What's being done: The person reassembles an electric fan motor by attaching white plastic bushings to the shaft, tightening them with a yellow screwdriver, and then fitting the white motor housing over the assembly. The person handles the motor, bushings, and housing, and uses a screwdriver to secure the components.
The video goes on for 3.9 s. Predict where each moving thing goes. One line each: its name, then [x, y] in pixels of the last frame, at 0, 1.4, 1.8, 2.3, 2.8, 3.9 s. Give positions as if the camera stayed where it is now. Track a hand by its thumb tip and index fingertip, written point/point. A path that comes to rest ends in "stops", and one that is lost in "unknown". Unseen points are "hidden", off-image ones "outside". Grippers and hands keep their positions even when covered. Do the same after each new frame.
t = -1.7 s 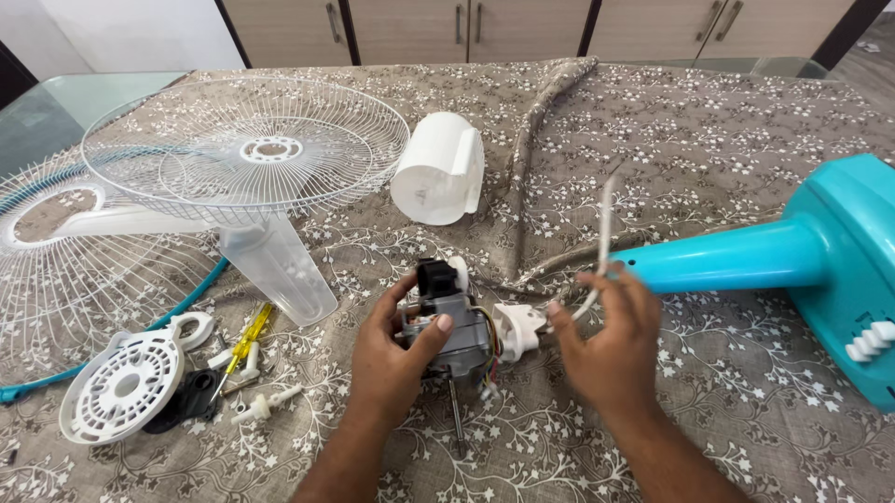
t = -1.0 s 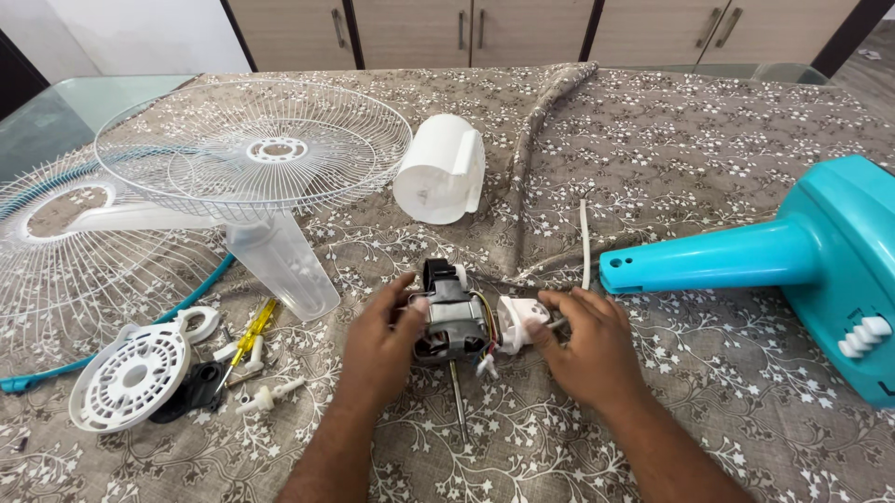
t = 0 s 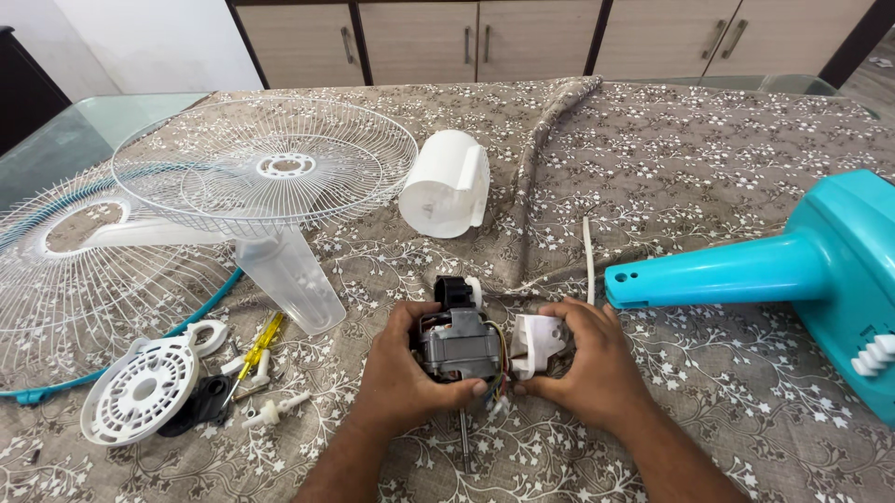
grey fan motor with white bracket and cord: [459, 342] [422, 313] [461, 318] [489, 326] [521, 292] [490, 391]
left hand: [480, 389]/[436, 313] [439, 330]/[378, 291] [470, 340]/[402, 290] [427, 320]/[434, 286] [462, 336]/[461, 313] [465, 449]/[503, 309]
right hand: [516, 392]/[545, 307] [514, 374]/[492, 337] [485, 379]/[484, 385] [549, 349]/[528, 369] [569, 335]/[540, 348] [536, 439]/[498, 354]

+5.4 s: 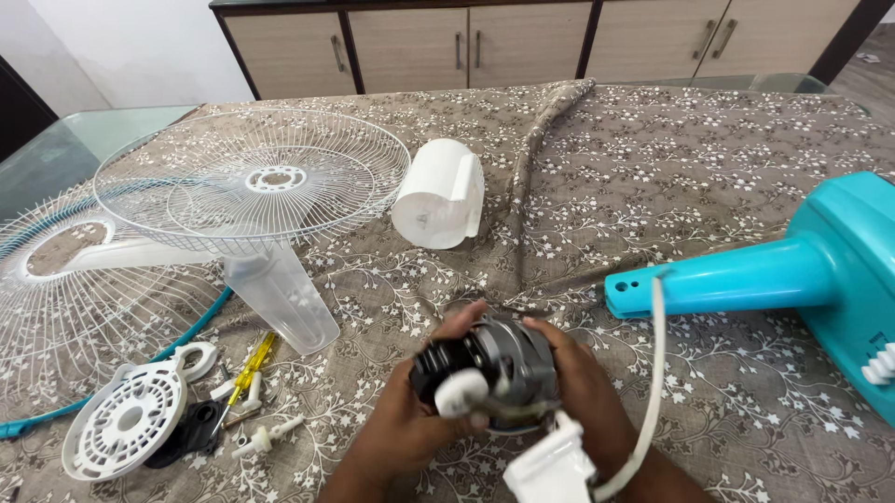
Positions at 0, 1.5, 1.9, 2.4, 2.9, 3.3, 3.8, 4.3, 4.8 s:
grey fan motor with white bracket and cord: [501, 374] [539, 341] [509, 347] [497, 350] stops
white plastic gear shaft: [263, 439] [263, 439] [263, 439] [263, 439] [264, 430] [405, 447] [428, 453] [375, 482] [353, 478]
black plastic gearbox cover plate: [200, 423] [200, 423] [200, 423] [200, 423] [200, 423] [200, 423] [200, 423] [200, 423] [212, 453]
left hand: [487, 423]/[473, 319] [494, 393]/[492, 357] [477, 383]/[475, 366] [445, 384]/[399, 331] [279, 450]/[266, 393] [405, 449]/[405, 421] [434, 453]/[434, 431] [209, 474]/[181, 448] [226, 484]/[199, 482]
right hand: [533, 355]/[521, 319] [562, 365]/[578, 324] [551, 389]/[559, 357] [580, 401]/[554, 347] [472, 467]/[459, 447] outside/[421, 449] [442, 497]/[437, 442] [402, 498]/[394, 464] [383, 486]/[381, 445]

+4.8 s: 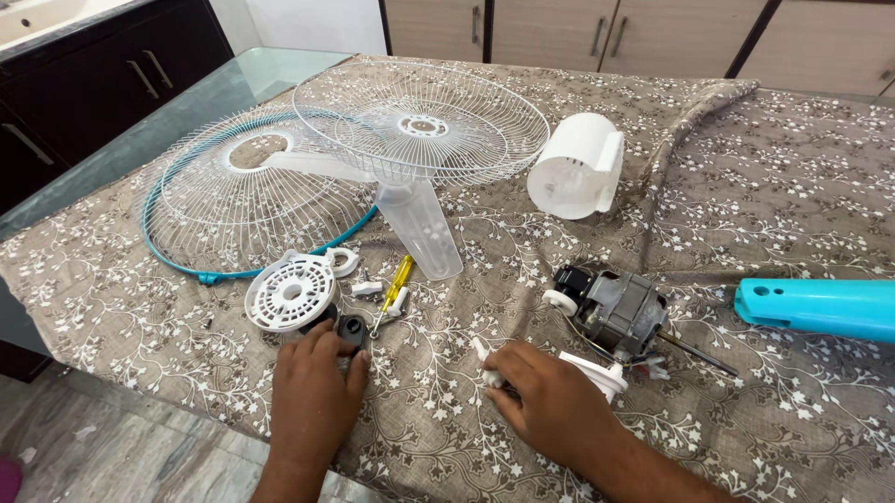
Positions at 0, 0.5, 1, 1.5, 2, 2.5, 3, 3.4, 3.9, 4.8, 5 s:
black plastic gearbox cover plate: [350, 333] [342, 330] [456, 363] [457, 364] [457, 364] [457, 364] [457, 364] [457, 364] [457, 364] [457, 364] [464, 361]
left hand: [363, 357]/[345, 348] [328, 340]/[320, 332] [429, 372]/[429, 357] [366, 333]/[360, 319] [397, 324]/[393, 299] [403, 318]/[402, 310] [487, 352]/[494, 364] [559, 387]/[568, 416] [370, 356]/[357, 338] [440, 375]/[426, 332] [473, 380]/[471, 343]
right hand: [488, 399]/[492, 366] [493, 399]/[486, 376] [491, 399]/[488, 371] [491, 402]/[491, 375] [490, 402]/[488, 375] [488, 401]/[488, 375] [497, 400]/[505, 341] [572, 405]/[568, 384] [536, 361]/[527, 373] [563, 357]/[559, 360] [621, 347]/[613, 352]

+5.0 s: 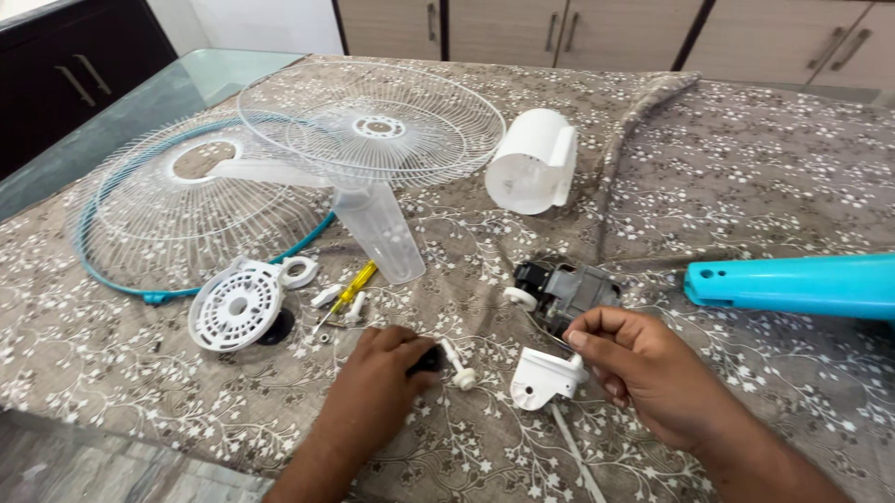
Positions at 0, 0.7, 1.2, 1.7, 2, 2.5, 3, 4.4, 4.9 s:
white plastic gear shaft: [461, 373] [482, 370] [606, 358] [644, 329] [645, 327] [649, 331] [640, 392] [666, 346] [661, 317]
black plastic gearbox cover plate: [427, 361] [435, 369] [481, 357] [531, 356] [535, 357] [523, 354] [561, 336] [594, 350] [604, 335]
left hand: [435, 379]/[431, 342] [466, 378]/[434, 365] [535, 384]/[502, 365] [596, 373]/[556, 344] [595, 372]/[557, 344] [509, 309]/[543, 342] [565, 346]/[567, 309] [620, 365]/[597, 328] [587, 335]/[587, 319]
right hand: [574, 335]/[568, 340] [604, 368]/[595, 374] [610, 352]/[580, 359] [609, 353]/[595, 358] [606, 355]/[591, 348] [644, 331]/[620, 345] [610, 373]/[583, 392] [624, 336]/[620, 362] [605, 354]/[618, 354]

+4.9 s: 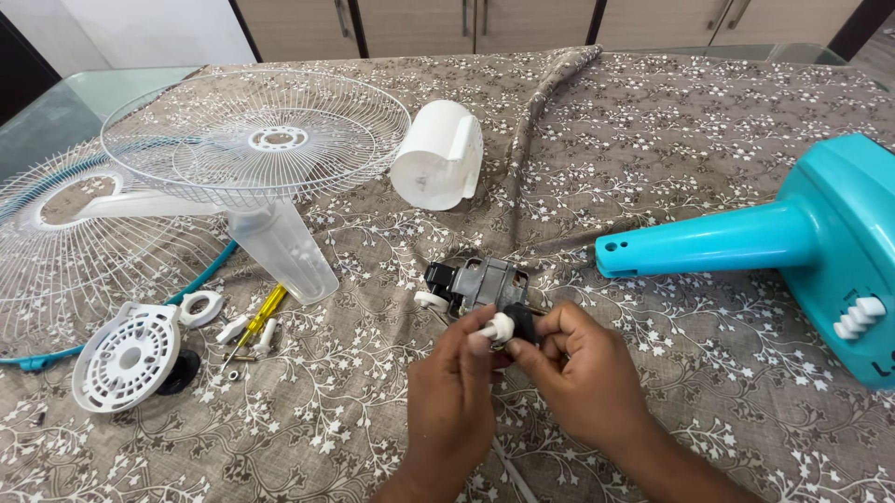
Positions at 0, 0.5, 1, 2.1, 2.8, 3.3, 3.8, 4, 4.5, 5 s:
grey fan motor with white bracket and cord: [488, 286] [488, 286] [488, 286] [488, 286] [488, 286] [488, 286] [488, 293] [492, 293] [507, 299] [495, 378]
white plastic gear shaft: [498, 328] [481, 317] [475, 321] [503, 326] [548, 282] [586, 264] [572, 273] [571, 275] [579, 271] [582, 272]
black plastic gearbox cover plate: [520, 324] [527, 308] [555, 316] [513, 321] [557, 292] [589, 274] [573, 285] [571, 289] [577, 285] [583, 287]
left hand: [487, 334]/[493, 315] [483, 335]/[472, 312] [474, 334]/[475, 313] [508, 342]/[499, 317] [501, 334]/[446, 294] [473, 331]/[397, 302] [455, 275]/[445, 294] [476, 293]/[459, 303] [494, 292]/[469, 277] [469, 372]/[491, 332]
right hand: [516, 346]/[531, 344] [531, 314]/[541, 323] [559, 299]/[544, 322] [537, 323]/[516, 315] [580, 278]/[563, 284] [613, 262]/[598, 266] [595, 273]/[579, 277] [595, 275]/[581, 280] [604, 275]/[590, 282] [613, 276]/[596, 275]

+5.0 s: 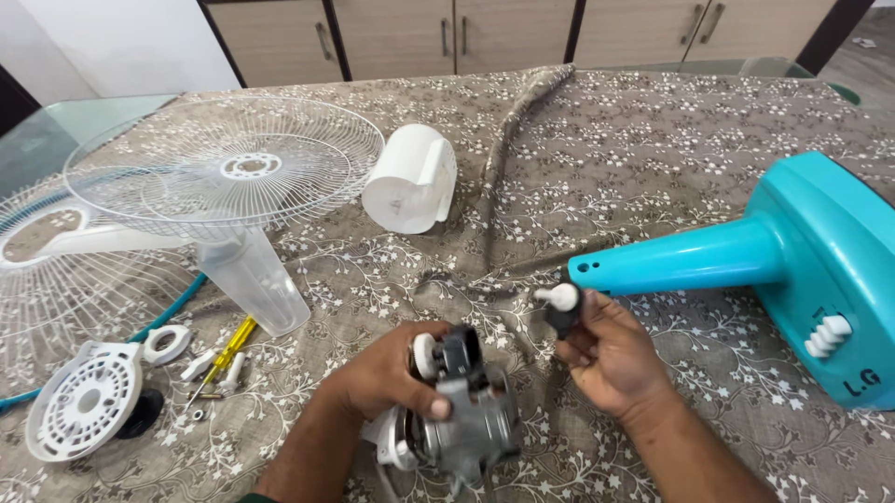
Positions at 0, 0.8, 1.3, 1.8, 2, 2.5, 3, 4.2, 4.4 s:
grey fan motor with white bracket and cord: [468, 416] [441, 418] [462, 413] [475, 413] stops
white plastic gear shaft: [562, 296] [528, 348] [491, 367] [505, 370] [510, 360] [510, 357] [507, 361] [505, 352] hidden
black plastic gearbox cover plate: [564, 312] [538, 348] [505, 364] [491, 366] [493, 360] [496, 358] [494, 362] [496, 356] [496, 348]
left hand: [445, 409]/[470, 363] [388, 429]/[465, 380] [407, 428]/[477, 375] [435, 426]/[484, 372] [450, 415]/[484, 373] [449, 411]/[487, 365] [443, 417]/[485, 365] [448, 416]/[491, 367] [450, 415]/[490, 366]
right hand: [593, 300]/[576, 299] [559, 335]/[543, 334] [518, 376]/[517, 367] [500, 379]/[501, 376] [506, 367]/[506, 365] [505, 365]/[509, 367] [506, 376]/[495, 351] [506, 354]/[489, 326] [501, 354]/[492, 304]

